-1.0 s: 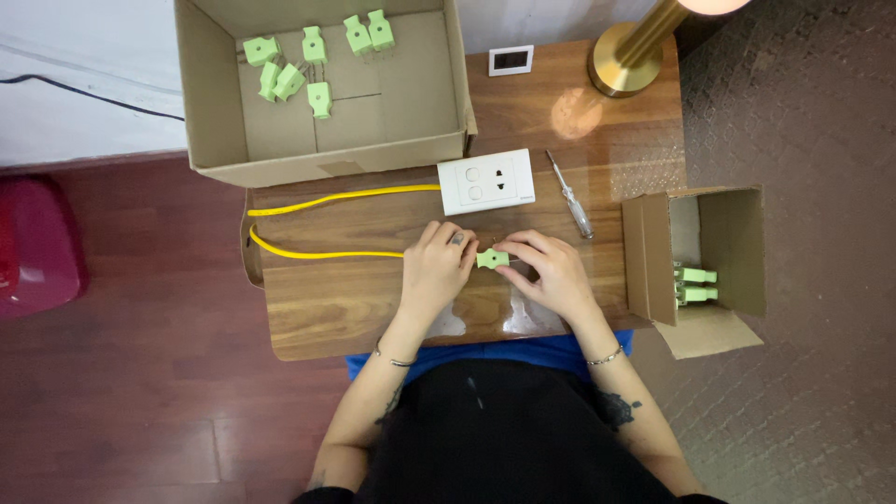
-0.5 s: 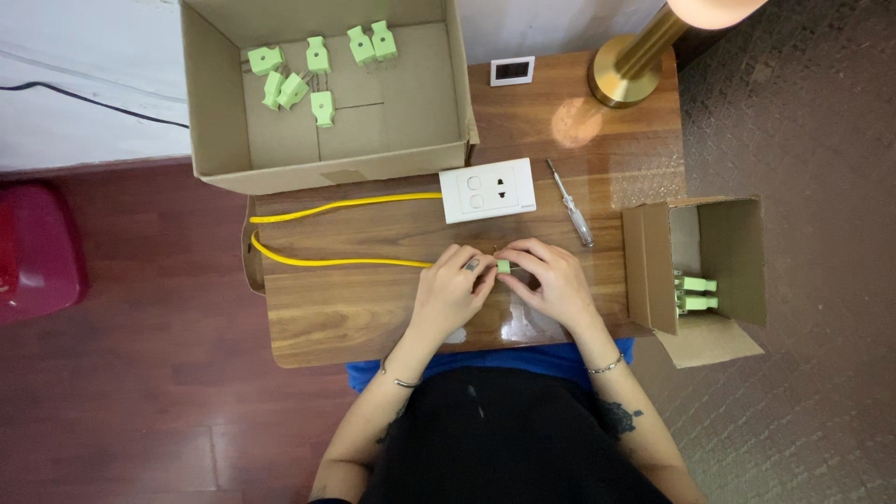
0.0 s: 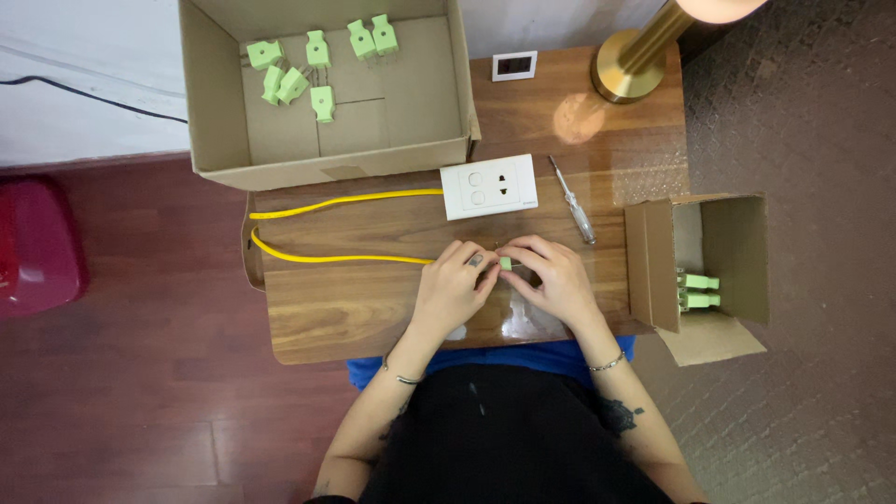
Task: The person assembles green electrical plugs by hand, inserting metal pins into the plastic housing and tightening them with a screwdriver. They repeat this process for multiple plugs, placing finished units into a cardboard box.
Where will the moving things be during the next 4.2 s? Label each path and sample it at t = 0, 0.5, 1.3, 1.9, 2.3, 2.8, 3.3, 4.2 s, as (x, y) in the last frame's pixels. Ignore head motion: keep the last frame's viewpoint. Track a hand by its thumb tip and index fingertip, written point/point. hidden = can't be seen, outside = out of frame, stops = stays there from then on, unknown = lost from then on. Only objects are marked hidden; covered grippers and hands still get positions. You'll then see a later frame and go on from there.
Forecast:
green electrical plug: (503, 263) (501, 263) (500, 262) (501, 265) (502, 270) (487, 236) stops
left hand: (495, 270)/(495, 264) (493, 274)/(493, 268) (481, 276)/(494, 270) (482, 275)/(493, 270) (493, 278)/(495, 266) (484, 248)/(486, 237) stops
right hand: (503, 272)/(500, 254) (502, 271)/(500, 255) (501, 272)/(501, 254) (502, 276)/(500, 251) (508, 268)/(509, 241) (505, 247)/(502, 240) (502, 246)/(501, 246) (493, 243)/(493, 242)

